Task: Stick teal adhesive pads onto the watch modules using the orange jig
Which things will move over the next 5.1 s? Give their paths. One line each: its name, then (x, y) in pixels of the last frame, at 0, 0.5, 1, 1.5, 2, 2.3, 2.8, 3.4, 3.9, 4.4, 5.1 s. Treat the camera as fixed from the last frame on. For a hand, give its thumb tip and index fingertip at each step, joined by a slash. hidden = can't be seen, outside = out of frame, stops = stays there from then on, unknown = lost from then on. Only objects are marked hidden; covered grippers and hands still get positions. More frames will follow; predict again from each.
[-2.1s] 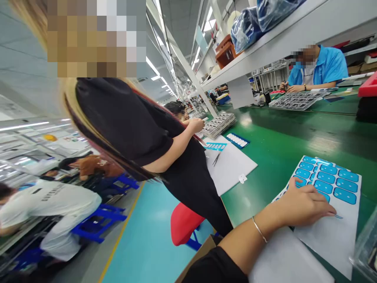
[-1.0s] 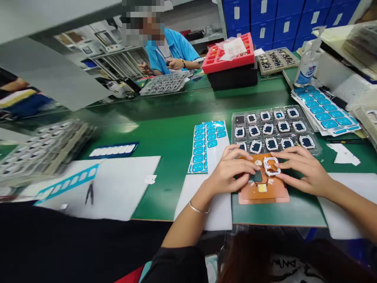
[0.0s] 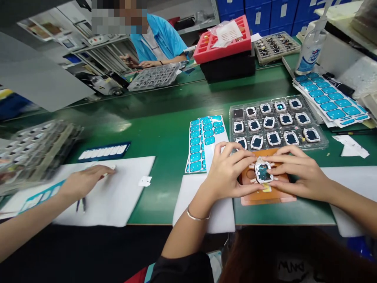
white watch module: (263, 171) (263, 172) (276, 168) (289, 157) (295, 152) (256, 117) (239, 113) stops
white watch module: (251, 112) (251, 112) (251, 112) (251, 112) (251, 112) (251, 112) (248, 109) (244, 106) (250, 114) (280, 169) (277, 160)
teal adhesive pad: (263, 172) (263, 173) (277, 168) (290, 157) (296, 152) hidden hidden hidden hidden hidden hidden
teal adhesive pad: hidden hidden hidden hidden hidden hidden hidden (209, 139) (227, 141) (266, 178) (266, 174)
left hand: (263, 184)/(259, 161) (267, 188)/(259, 167) (277, 204)/(283, 162) (227, 142)/(219, 131) (219, 145)/(209, 138) (214, 142)/(207, 140) (215, 144)/(207, 141) (213, 144)/(209, 138) (230, 145)/(234, 143) (256, 180)/(266, 181) (253, 177)/(262, 180)
right hand: (271, 181)/(270, 176) (269, 182)/(271, 179) (278, 182)/(274, 158) (300, 162)/(280, 152) (303, 157)/(283, 143) (255, 129)/(251, 115) (243, 113)/(241, 109) (238, 109)/(240, 105) (249, 118)/(247, 108) (285, 176)/(277, 168) (286, 167)/(282, 162)

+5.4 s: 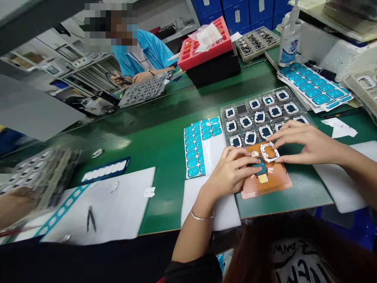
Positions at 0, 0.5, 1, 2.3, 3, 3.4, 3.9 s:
white watch module: (270, 152) (259, 163) (258, 165) (261, 163) (261, 161) (253, 122) (241, 107)
teal adhesive pad: (261, 167) (260, 166) (258, 166) (261, 163) (261, 160) (253, 122) hidden
left hand: (249, 169)/(261, 171) (247, 171)/(256, 157) (259, 176)/(255, 158) (255, 169)/(258, 168) (263, 169)/(255, 155) (236, 142)/(228, 130) (232, 141)/(231, 137)
right hand: (276, 159)/(271, 153) (266, 171)/(262, 165) (264, 174)/(260, 169) (270, 173)/(255, 155) (269, 168)/(251, 151) (258, 128)/(250, 116) (278, 107)/(276, 105)

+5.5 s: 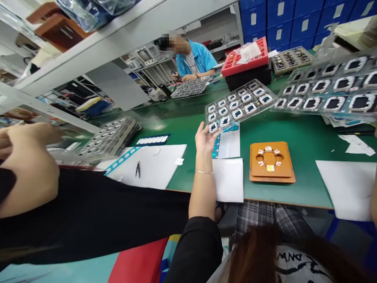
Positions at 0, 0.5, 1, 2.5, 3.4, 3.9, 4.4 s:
white watch module: (211, 108) (245, 113) hidden hidden hidden hidden hidden
white watch module: (222, 103) (257, 112) hidden hidden hidden hidden hidden
clear plastic tray of watch modules: (237, 105) (272, 124) hidden hidden hidden hidden hidden
partly used sheet of teal adhesive pads: (230, 141) (230, 141) (230, 136) (261, 140) (241, 139) (247, 131) (247, 131)
teal adhesive pad: hidden hidden hidden (273, 134) (271, 153) (269, 157) (271, 158)
teal adhesive pad: hidden hidden hidden (276, 123) (252, 121) stops
teal adhesive pad: hidden hidden hidden (278, 112) (255, 117) stops
left hand: (210, 127)/(202, 121) (240, 135)/(236, 125) (226, 135)/(225, 131) (253, 144)/(253, 132) (237, 131)/(234, 125) (260, 150)/(261, 146) (266, 180)/(276, 162)

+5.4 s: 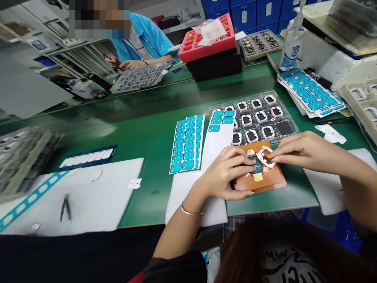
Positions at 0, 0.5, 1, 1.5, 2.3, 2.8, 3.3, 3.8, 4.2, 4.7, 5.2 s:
white watch module: (266, 156) (271, 168) (271, 170) (264, 167) (256, 164) (253, 163) (254, 161) (283, 123) (283, 123) (283, 125) (283, 127)
partly used sheet of teal adhesive pads: (218, 135) (218, 135) (218, 135) (218, 135) (218, 135) (218, 135) (218, 135) (220, 140) (209, 140) (228, 151) (235, 165)
teal adhesive pad: (256, 165) (257, 166) (255, 165) (253, 165) (253, 165) (252, 163) (266, 145) (283, 123) hidden hidden hidden
teal adhesive pad: (227, 120) (227, 120) (227, 120) (227, 120) (227, 120) (227, 120) (227, 120) (228, 120) (216, 116) (247, 136) (253, 148)
teal adhesive pad: (229, 114) (229, 114) (229, 114) (229, 114) (229, 114) (229, 114) (229, 114) (229, 114) (214, 111) (253, 123) (236, 120)
left hand: (254, 195)/(260, 171) (255, 200)/(258, 171) (257, 197)/(256, 171) (256, 183)/(253, 156) (256, 182)/(249, 155) (256, 178)/(249, 156) (255, 176)/(253, 145) (227, 140)/(212, 127) (212, 136)/(198, 122) (224, 161)/(224, 141) (230, 178)/(236, 157)
right hand: (274, 158)/(268, 162) (275, 173)/(271, 169) (273, 177)/(273, 170) (270, 174)/(263, 169) (263, 171)/(257, 165) (258, 172)/(254, 163) (259, 170)/(255, 158) (292, 119)/(272, 131) (282, 133)/(281, 121) (259, 149)/(253, 139) (256, 156)/(256, 140)

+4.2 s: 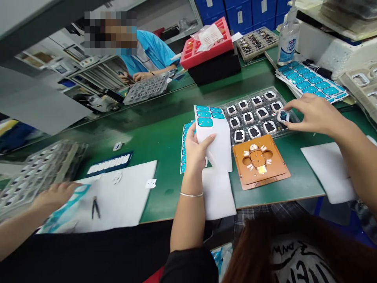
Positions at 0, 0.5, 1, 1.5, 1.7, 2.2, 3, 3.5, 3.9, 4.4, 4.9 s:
white watch module: (270, 127) (270, 127) (270, 127) (270, 127) (270, 127) (267, 128) (263, 133) (263, 142) (264, 142) (256, 156) (257, 157)
partly used sheet of teal adhesive pads: (213, 138) (231, 146) (238, 158) (216, 144) (220, 141) (217, 137) stops
teal adhesive pad: (218, 116) (248, 131) (254, 141) (256, 155) stops
teal adhesive pad: (216, 111) (252, 118) (238, 118) (228, 117) stops
left hand: (216, 134)/(202, 122) (228, 155)/(227, 138) (234, 170)/(239, 152) (216, 139)/(206, 126) (218, 138)/(208, 126) (257, 177)/(262, 167) (258, 177)/(259, 164) (257, 177)/(260, 164) (258, 177)/(258, 158) (259, 169)/(253, 148) (261, 169)/(255, 150)
right hand: (283, 126)/(282, 114) (259, 141)/(253, 132) (256, 148)/(255, 133) (258, 150)/(254, 149) (258, 152)/(253, 153) (264, 135)/(261, 137) (269, 134)/(261, 133) (266, 147)/(266, 138) (265, 148)/(266, 145) (261, 161)/(259, 159) (261, 162)/(261, 160)

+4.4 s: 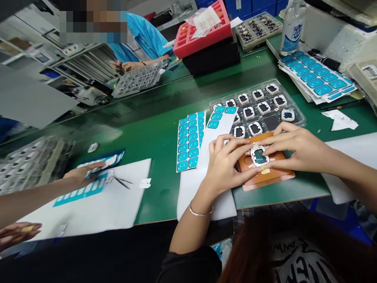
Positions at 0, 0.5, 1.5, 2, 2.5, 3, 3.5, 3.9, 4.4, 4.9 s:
white watch module: (259, 155) (260, 156) (286, 115) (276, 122) hidden hidden hidden hidden hidden hidden
partly used sheet of teal adhesive pads: (217, 133) (217, 133) (220, 123) (240, 116) (248, 126) (248, 126) (248, 126) (248, 127) (249, 123) (224, 130)
teal adhesive pad: (231, 110) (231, 110) (239, 105) (260, 114) (274, 126) (274, 127) (274, 128) (274, 128) (281, 122) (280, 130)
left hand: (262, 169)/(255, 146) (264, 169)/(258, 149) (223, 134)/(204, 116) (228, 135)/(220, 116) (231, 140)/(233, 122) (231, 140)/(233, 123) (231, 140)/(233, 124) (231, 140)/(233, 124) (234, 140)/(229, 123) (223, 136)/(213, 131)
right hand: (265, 160)/(262, 159) (266, 162)/(265, 160) (277, 123)/(273, 107) (274, 122)/(266, 107) (271, 131)/(268, 126) (270, 132)/(270, 125) (271, 132)/(273, 130) (270, 130)/(270, 126) (275, 128)/(272, 133) (275, 136)/(283, 128)

